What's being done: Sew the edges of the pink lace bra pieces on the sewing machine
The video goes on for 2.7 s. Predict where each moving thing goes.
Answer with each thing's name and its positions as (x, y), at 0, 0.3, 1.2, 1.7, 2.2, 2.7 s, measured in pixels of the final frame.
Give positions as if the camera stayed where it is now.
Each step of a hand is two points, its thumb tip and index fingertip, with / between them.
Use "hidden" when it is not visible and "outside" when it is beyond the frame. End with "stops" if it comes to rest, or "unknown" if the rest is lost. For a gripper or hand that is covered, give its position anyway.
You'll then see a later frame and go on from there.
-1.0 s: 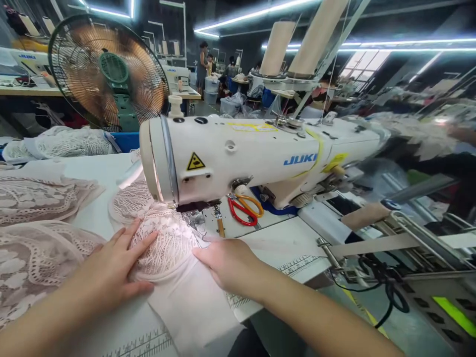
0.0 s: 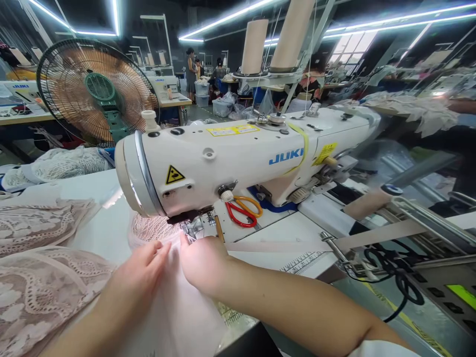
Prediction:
pink lace bra piece: (173, 273) (179, 274) (184, 268) (167, 256) (165, 245) (157, 230)
left hand: (157, 260)/(169, 243) (178, 267)/(178, 245) (190, 281)/(186, 248) (198, 328)/(208, 303) (187, 304)/(201, 286) (175, 272)/(191, 264)
right hand: (185, 275)/(183, 243) (203, 278)/(186, 242) (237, 295)/(210, 273) (244, 306)/(223, 306) (228, 282)/(217, 284) (218, 265)/(207, 266)

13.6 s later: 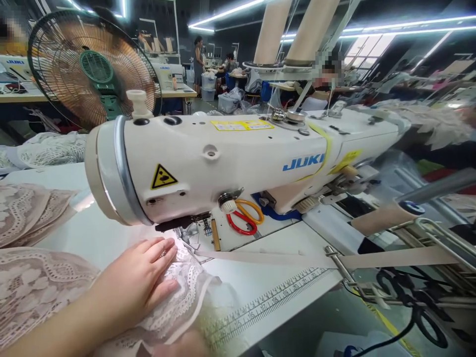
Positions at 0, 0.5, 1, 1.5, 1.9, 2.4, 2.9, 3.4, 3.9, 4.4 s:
pink lace bra piece: (175, 297) (169, 294) (158, 290) (133, 310) (134, 315) (128, 320) (120, 306) (119, 291) (118, 299) (142, 304)
left hand: (176, 277)/(177, 249) (175, 262)/(171, 240) (163, 261)/(167, 235) (155, 307)/(181, 291) (167, 294)/(184, 287) (164, 270)/(183, 268) (155, 248)/(176, 247) (151, 228)/(165, 230) (155, 254)/(148, 265) (140, 265)/(161, 244)

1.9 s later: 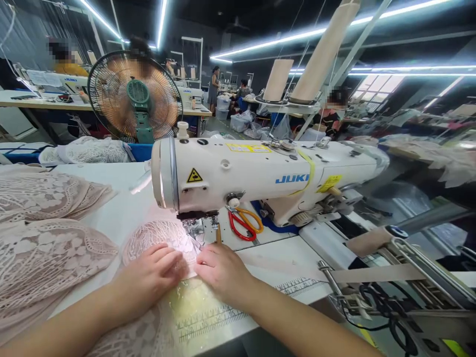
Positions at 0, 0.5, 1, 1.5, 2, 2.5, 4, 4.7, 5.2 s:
pink lace bra piece: (149, 288) (143, 291) (136, 281) (137, 268) (139, 271) (155, 281) (166, 268) (170, 258) (170, 257)
left hand: (178, 274)/(191, 273) (175, 256)/(191, 258) (168, 239)/(185, 241) (168, 221)/(177, 226) (170, 241)/(163, 250) (155, 250)/(173, 237) (166, 234)/(167, 239) (157, 257)/(157, 218) (157, 238)/(156, 217)
right hand: (201, 269)/(201, 275) (204, 272)/(196, 263) (207, 274)/(197, 264) (207, 274)/(192, 258) (199, 273)/(193, 269) (180, 283)/(187, 296) (193, 261)/(193, 254) (207, 271)/(193, 259) (201, 278)/(189, 244)

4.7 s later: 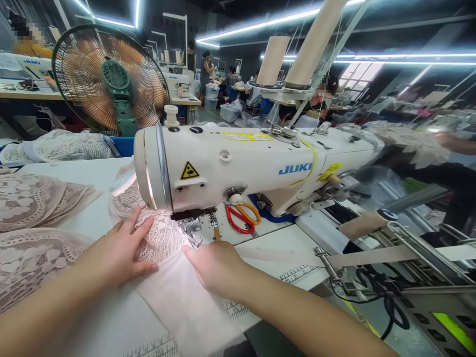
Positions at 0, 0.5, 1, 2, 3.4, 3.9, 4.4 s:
pink lace bra piece: (165, 260) (165, 259) (176, 270) (163, 240) (147, 207) hidden hidden
left hand: (151, 260)/(149, 218) (150, 240)/(148, 217) unknown
right hand: (206, 271)/(191, 259) (200, 278)/(185, 243) (221, 290)/(194, 260) (212, 275)/(212, 282) (207, 266)/(190, 246) (209, 292)/(190, 268) (207, 284)/(189, 275)

